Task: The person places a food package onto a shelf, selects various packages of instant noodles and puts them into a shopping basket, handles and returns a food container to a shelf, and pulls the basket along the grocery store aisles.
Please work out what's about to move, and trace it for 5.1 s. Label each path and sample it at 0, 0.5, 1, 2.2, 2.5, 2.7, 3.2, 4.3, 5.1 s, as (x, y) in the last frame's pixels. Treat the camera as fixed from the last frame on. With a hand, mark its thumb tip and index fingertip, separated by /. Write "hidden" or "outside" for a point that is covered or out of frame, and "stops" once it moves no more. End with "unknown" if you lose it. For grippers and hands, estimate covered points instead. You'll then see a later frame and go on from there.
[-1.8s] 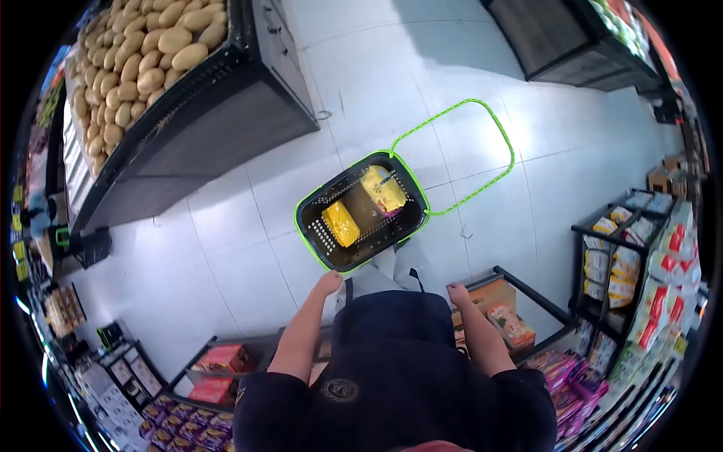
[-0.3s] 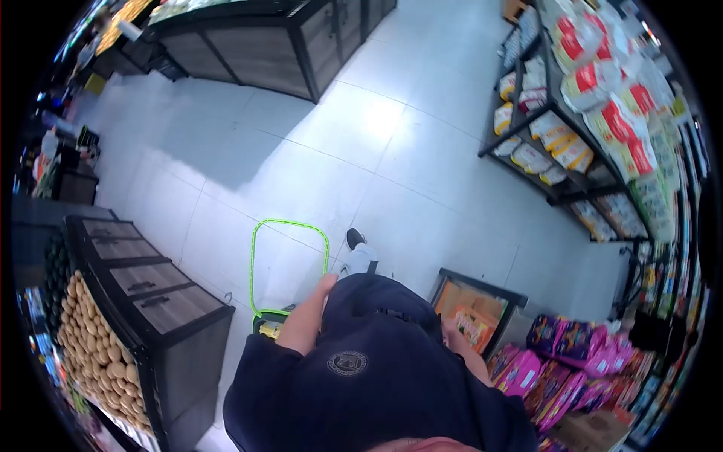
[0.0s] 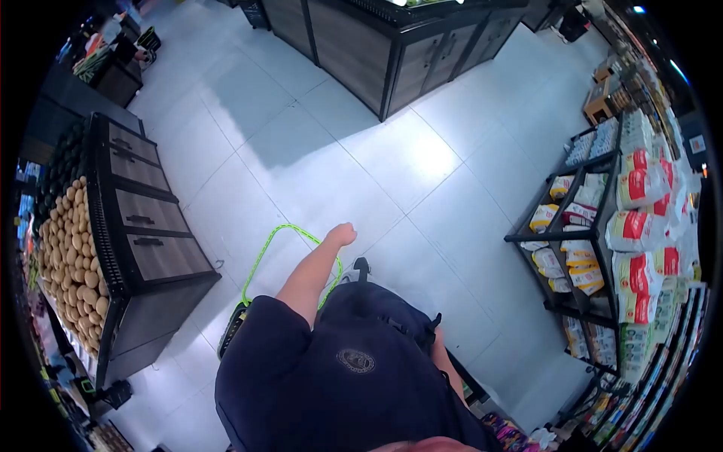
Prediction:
black shopping basket with green handle: (237, 325) (237, 325) (233, 325) (216, 334) (226, 338) (239, 349) (229, 386) outside outside
left hand: (353, 235)/(351, 234) (321, 241)/(320, 246) (311, 245)/(316, 249) (267, 241)/(270, 246) (253, 243)/(254, 249) (262, 253)/(261, 257) (260, 297)/(278, 309) (260, 450)/(264, 449) outside
right hand: (427, 328)/(424, 329) (457, 225)/(455, 228) (385, 104)/(386, 106) (227, 166)/(227, 170) (210, 228)/(196, 246) (237, 235)/(234, 243) (236, 269)/(232, 270) (227, 415)/(226, 413) (194, 432)/(194, 432)

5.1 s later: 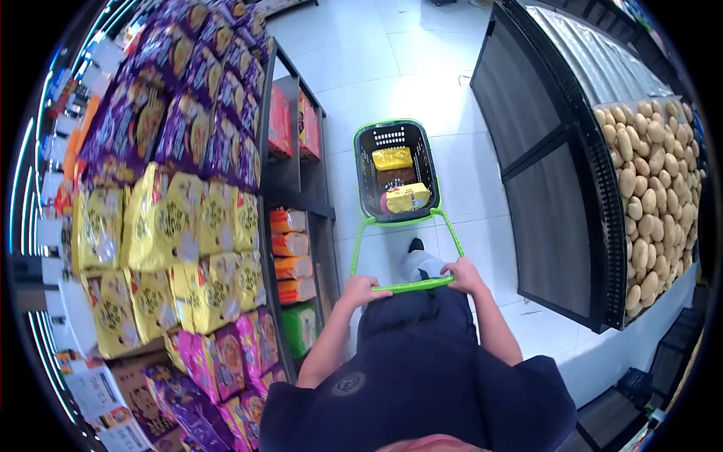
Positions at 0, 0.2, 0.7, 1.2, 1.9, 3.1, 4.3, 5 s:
black shopping basket with green handle: (396, 173) (393, 148) (382, 97) (371, 62) (339, 30) (275, 22) (228, 44) (220, 63)
left hand: (390, 294)/(375, 289) (397, 241)/(379, 242) (398, 123)/(389, 133) (396, 46)/(394, 56) (387, 7)/(387, 15) outside (238, 60)/(241, 63) (236, 53)/(239, 53)
right hand: (448, 284)/(445, 274) (454, 237)/(450, 229) (450, 138)/(452, 126) (426, 39)/(432, 34) (401, 1)/outside outside (242, 3)/(242, 1) (269, 12)/(268, 12)

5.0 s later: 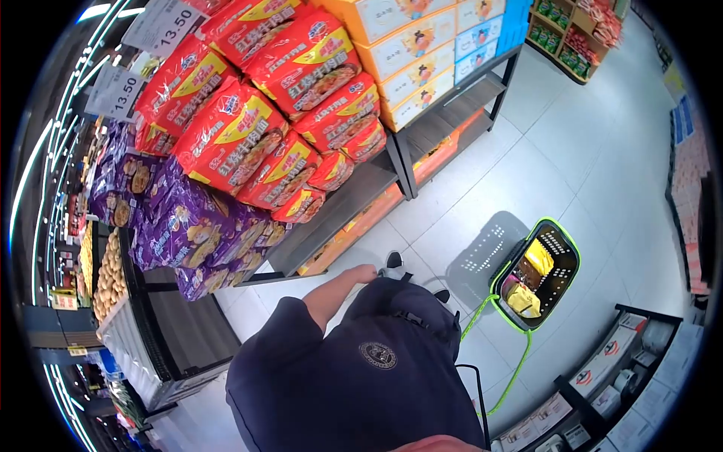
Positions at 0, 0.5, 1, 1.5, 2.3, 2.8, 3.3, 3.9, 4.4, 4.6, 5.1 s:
red instant noodle multipack: (229, 136) (229, 136) (229, 136) (229, 136) (228, 133) (222, 157) (431, 201) (564, 224) (589, 217) (587, 216) (578, 246)
left hand: (376, 277)/(371, 278) (343, 263)/(343, 268) (349, 261)/(349, 265) (420, 188)/(423, 189) (186, 139)/(184, 139) (178, 176)/(169, 165) (413, 165)/(416, 157) (575, 209)/(580, 209) (609, 198)/(613, 198) (605, 206)/(595, 201) (587, 249)/(580, 241)
right hand: (463, 398)/(473, 399) (456, 336)/(458, 335) (458, 297)/(462, 293) (500, 282)/(500, 286) (381, 219)/(379, 215) (345, 180)/(344, 163) (466, 174)/(461, 163) (567, 247)/(574, 249) (592, 216)/(589, 222) (596, 212)/(592, 217) (585, 239)/(582, 243)

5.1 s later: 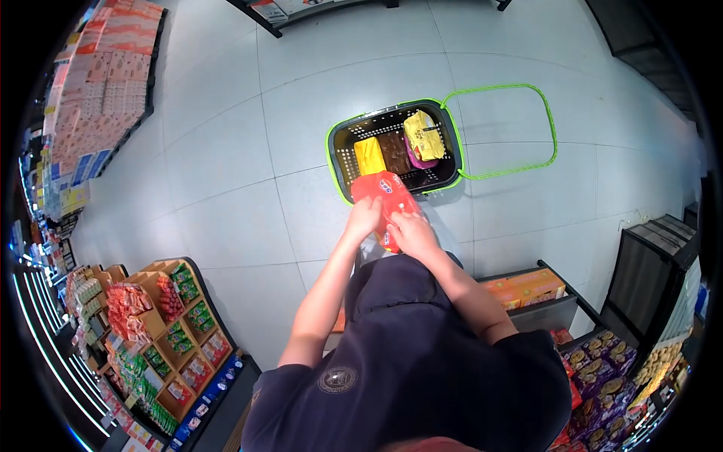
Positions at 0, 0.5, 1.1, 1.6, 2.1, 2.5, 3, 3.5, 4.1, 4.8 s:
red instant noodle multipack: (385, 203) (387, 172) (394, 137) (385, 139) (386, 140) (387, 144) (376, 147) (359, 154) stops
left hand: (379, 197)/(378, 207) (383, 169)/(380, 175) (395, 144)/(389, 143) (381, 153)/(373, 156) (388, 144)/(387, 146) (392, 146)/(387, 146) (376, 147)/(375, 143) (360, 156)/(355, 156) (354, 164)/(349, 164) (315, 244)/(315, 242)
right hand: (393, 228)/(398, 224) (394, 184)/(398, 182) (396, 159)/(399, 156) (412, 193)/(413, 193) (396, 150)/(404, 148) (405, 150)/(410, 155) (397, 148)/(397, 151) (372, 161)/(376, 161) (403, 173)/(404, 172) (425, 286)/(427, 285)

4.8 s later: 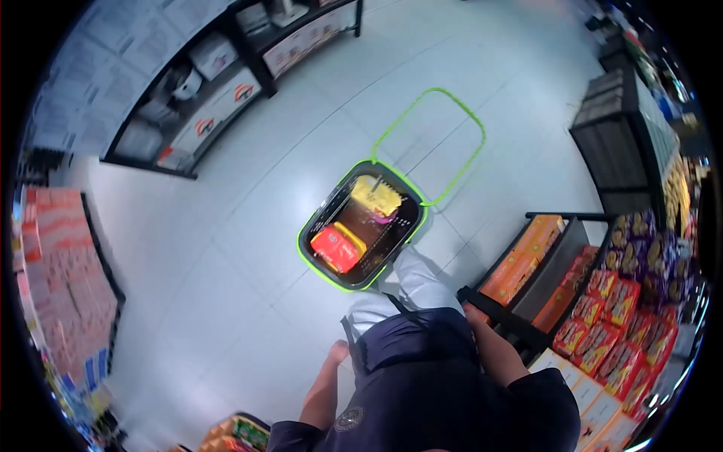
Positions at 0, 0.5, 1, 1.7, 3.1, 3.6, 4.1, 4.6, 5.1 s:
black shopping basket with green handle: (361, 224) (361, 224) (361, 224) (361, 224) (361, 224) (361, 224) (361, 224) (439, 127) (370, 189)
left hand: (350, 344)/(349, 342) (353, 314)/(351, 313) (447, 239)/(444, 241) (516, 172)/(512, 171) (542, 168)/(533, 168) (529, 110)/(523, 112) (501, 113)/(498, 121) (487, 92)/(483, 98) (458, 106)/(452, 119)
right hand: (459, 312)/(460, 311) (478, 302)/(478, 301) (513, 313)/(510, 312) (466, 281)/(458, 282) (559, 240)/(556, 242) (568, 174)/(565, 177) (547, 95)/(545, 98) (541, 59)/(540, 61) (541, 46)/(542, 49)

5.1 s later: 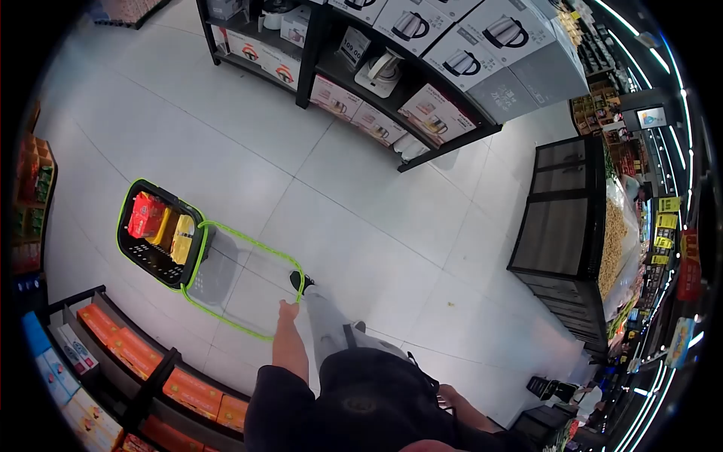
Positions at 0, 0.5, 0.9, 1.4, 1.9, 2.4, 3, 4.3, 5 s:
black shopping basket with green handle: (163, 233) (157, 236) (166, 270) (240, 295) (313, 349) (333, 390) (334, 424) (290, 358) (210, 291)
left hand: (296, 305)/(283, 302) (296, 317)/(289, 316) (279, 328)/(272, 324) (371, 331)/(361, 326) (435, 399)/(435, 395) (446, 359)/(446, 354) (410, 443)/(410, 440) (367, 433)/(354, 433) (299, 404)/(283, 404)
right hand: (433, 388)/(431, 389) (438, 324)/(437, 325) (359, 203)/(352, 198) (374, 314)/(370, 308) (402, 394)/(400, 391) (393, 442)/(393, 440) outside (381, 421)/(375, 415) (318, 391)/(314, 384)

